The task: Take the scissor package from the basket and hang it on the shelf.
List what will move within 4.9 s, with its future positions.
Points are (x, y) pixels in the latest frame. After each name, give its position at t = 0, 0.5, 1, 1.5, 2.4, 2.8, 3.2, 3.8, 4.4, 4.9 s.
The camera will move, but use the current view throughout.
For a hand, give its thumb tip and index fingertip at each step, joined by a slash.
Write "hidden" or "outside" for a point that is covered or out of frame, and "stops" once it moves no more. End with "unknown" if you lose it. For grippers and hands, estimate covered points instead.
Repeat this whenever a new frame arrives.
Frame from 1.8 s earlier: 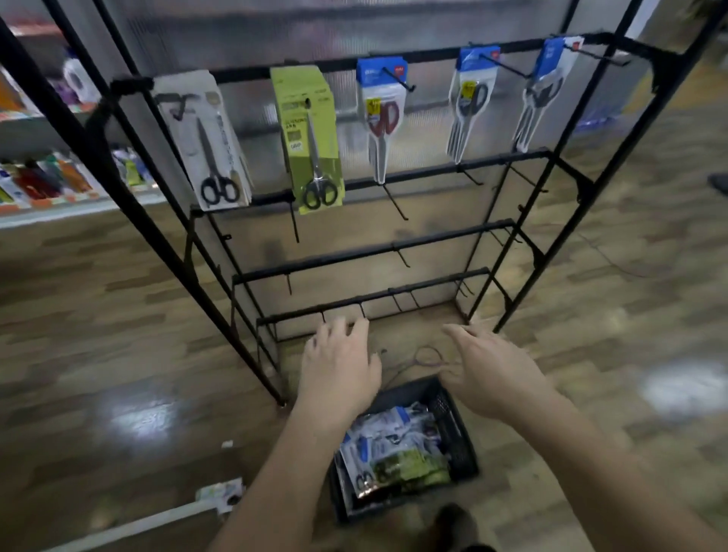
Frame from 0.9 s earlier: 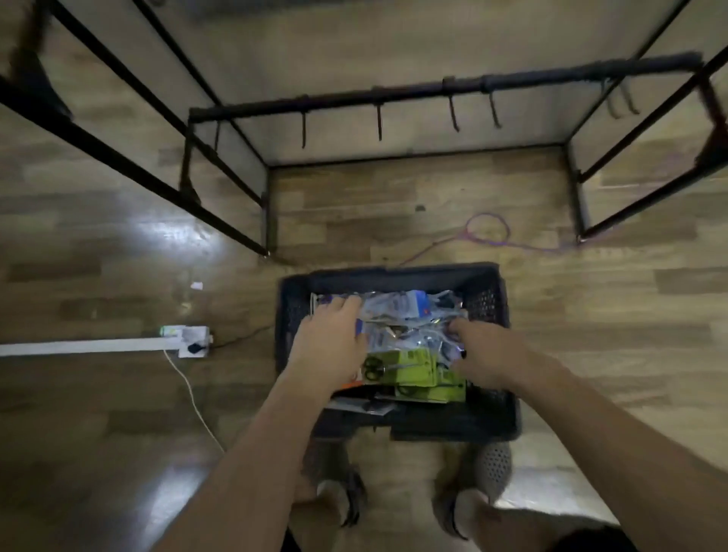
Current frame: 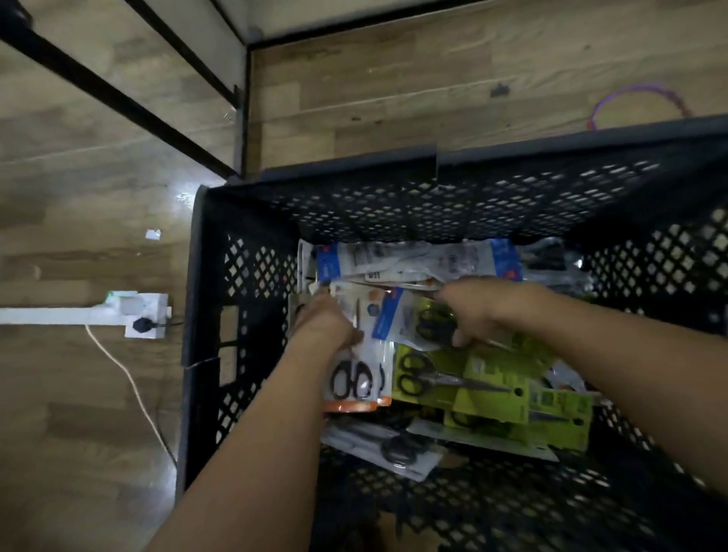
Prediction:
white and orange scissors package: (357, 351) (192, 181) hidden hidden hidden hidden hidden hidden hidden hidden
left hand: (362, 334)/(324, 291) (17, 96)/(86, 93) unknown

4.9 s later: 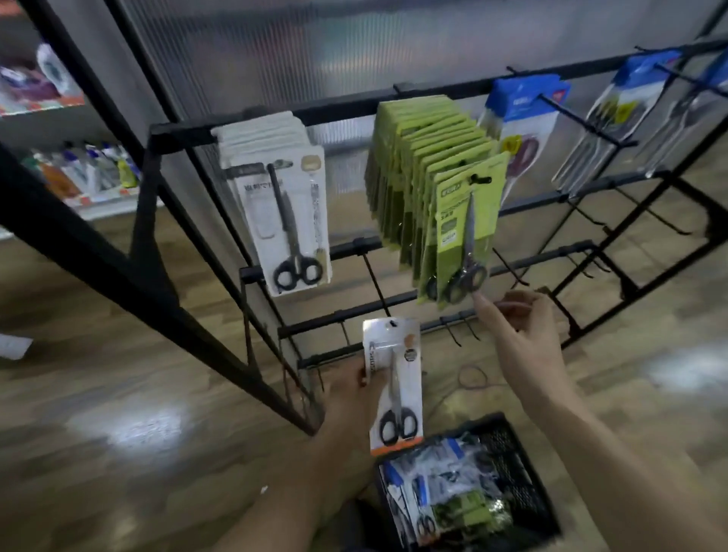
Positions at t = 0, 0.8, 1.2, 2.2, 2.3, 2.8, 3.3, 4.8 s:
white and orange scissors package: (394, 385) (386, 369) (366, 283) (350, 265) (350, 265) (350, 265) (350, 265) hidden
left hand: (385, 363)/(387, 377) (385, 356)/(391, 359) (364, 297)/(352, 298) outside/(542, 545) outside outside outside (466, 535)/(456, 508)
right hand: (478, 297)/(503, 293) (469, 361)/(483, 346) (442, 395)/(453, 376) outside/(637, 527) outside outside outside (491, 530)/(478, 514)

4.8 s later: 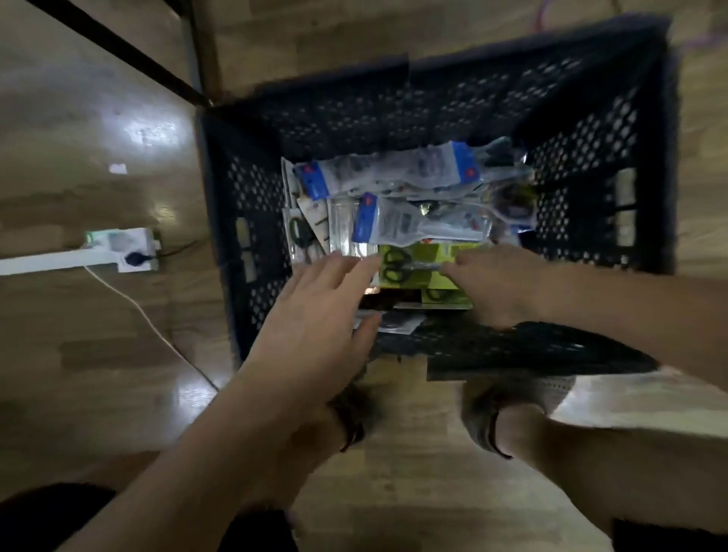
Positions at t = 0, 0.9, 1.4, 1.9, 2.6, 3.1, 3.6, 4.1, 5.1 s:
green scissors package: (438, 269) (427, 271) (354, 237) (306, 219) (280, 177) (289, 189) (304, 201) (297, 197) (268, 183)
white and orange scissors package: hidden hidden (355, 270) (344, 249) (354, 218) (381, 197) (437, 228) (446, 225) (422, 123)
left hand: (381, 310)/(380, 249) (400, 272)/(399, 237) (356, 204)/(360, 221) (303, 227)/(299, 209) (267, 193)/(272, 173) (277, 203)/(286, 182) (292, 212)/(302, 194) (289, 204)/(299, 192) (265, 205)/(258, 175)
right hand: (466, 310)/(451, 277) (435, 286)/(416, 255) (368, 210)/(339, 186) (363, 256)/(322, 243) (347, 239)/(338, 214) (379, 201)/(344, 146) (406, 215)/(402, 208) (439, 222)/(421, 215) (429, 167)/(405, 151)

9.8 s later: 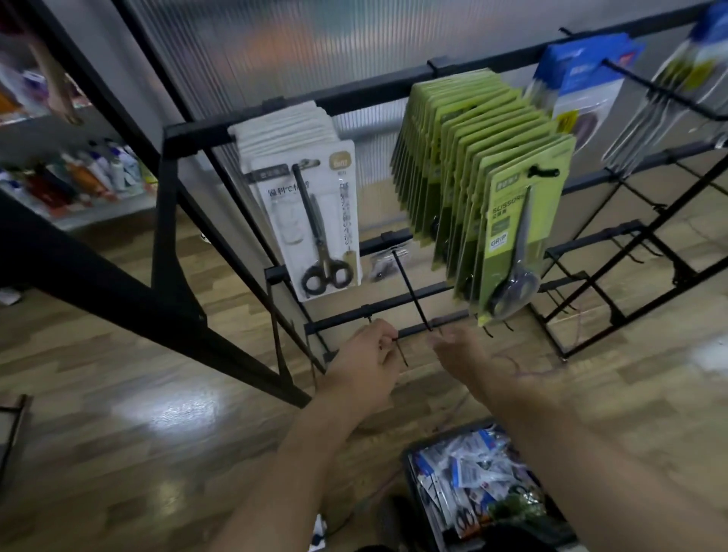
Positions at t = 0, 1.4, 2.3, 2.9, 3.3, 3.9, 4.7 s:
white and orange scissors package: hidden hidden (456, 502) (457, 494) (512, 424) (725, 357) (607, 446)
blue-topped scissors package: hidden hidden (478, 475) (485, 463) (597, 416) outside outside
left hand: (391, 348)/(395, 339) outside/(562, 506) (472, 511)/(447, 513) (475, 509)/(464, 503) (548, 460)/(539, 436) outside (709, 531)/(713, 505)
right hand: (426, 338)/(431, 334) outside/(682, 521) (483, 498)/(473, 475) (496, 467)/(501, 473) (583, 427)/(590, 437) outside outside

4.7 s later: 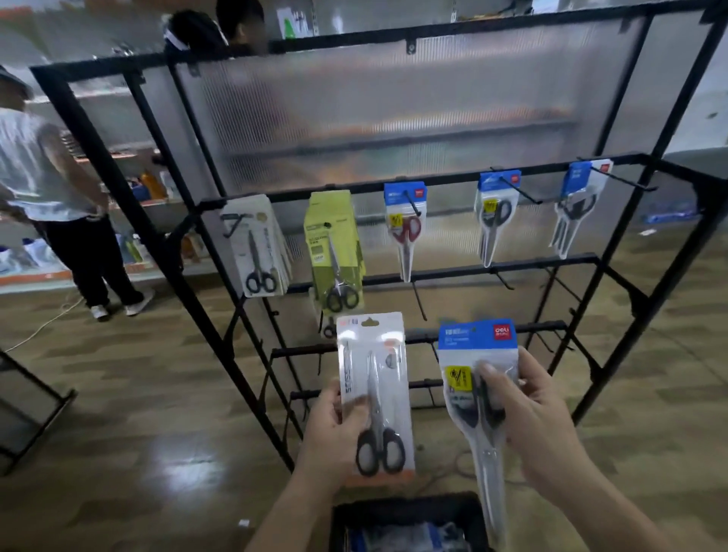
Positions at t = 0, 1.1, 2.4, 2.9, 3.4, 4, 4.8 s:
white and orange scissors package: (377, 398) (322, 389) (332, 319) stops
blue-topped scissors package: (480, 398) (324, 379) (315, 359) (431, 378) (545, 361) (621, 261) (526, 204)
left hand: (365, 404)/(367, 388) (304, 361)/(309, 367) (308, 359)/(313, 349) (371, 373)/(369, 351) (446, 363)/(442, 341) (522, 319)/(509, 300) (502, 293)/(484, 281)
right hand: (480, 364)/(473, 357) (364, 380)/(355, 372) (355, 367)/(350, 362) (446, 363)/(435, 362) (548, 340)/(534, 337) (606, 248)/(593, 248) (520, 190)/(519, 198)

